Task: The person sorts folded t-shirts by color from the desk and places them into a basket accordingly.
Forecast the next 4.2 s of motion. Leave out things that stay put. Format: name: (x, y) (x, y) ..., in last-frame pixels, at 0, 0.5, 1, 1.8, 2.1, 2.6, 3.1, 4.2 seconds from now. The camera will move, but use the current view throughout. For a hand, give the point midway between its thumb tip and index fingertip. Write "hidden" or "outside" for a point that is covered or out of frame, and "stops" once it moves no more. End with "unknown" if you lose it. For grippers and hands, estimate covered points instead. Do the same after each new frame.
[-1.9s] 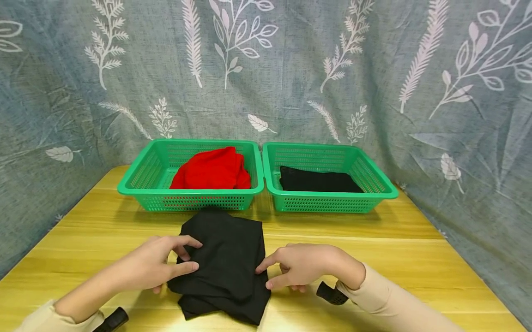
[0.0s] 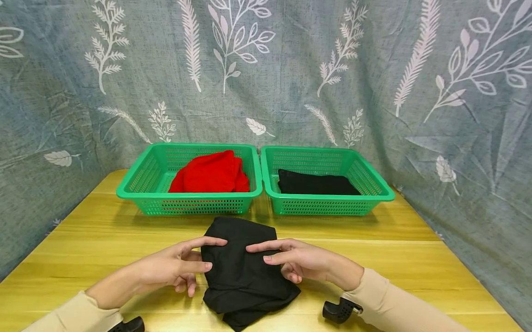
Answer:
black folded t-shirt: (245, 270) (249, 265) (252, 256) (263, 234) (270, 228) (287, 207) (308, 182) hidden
left hand: (228, 251) (234, 251) (234, 243) (243, 216) (249, 205) (266, 189) (290, 167) unknown
right hand: (264, 251) (267, 251) (274, 243) (288, 220) (296, 213) (313, 198) (331, 173) unknown

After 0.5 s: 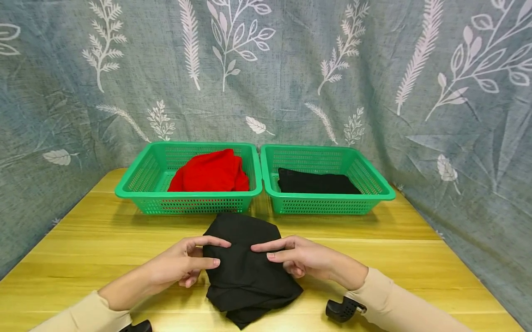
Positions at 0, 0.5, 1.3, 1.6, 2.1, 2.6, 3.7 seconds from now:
black folded t-shirt: (249, 266) (252, 257) (262, 234) (270, 228) (287, 207) (308, 182) hidden
left hand: (234, 251) (234, 243) (243, 216) (249, 205) (266, 189) (290, 167) unknown
right hand: (267, 251) (274, 243) (288, 220) (296, 213) (313, 198) (331, 172) unknown

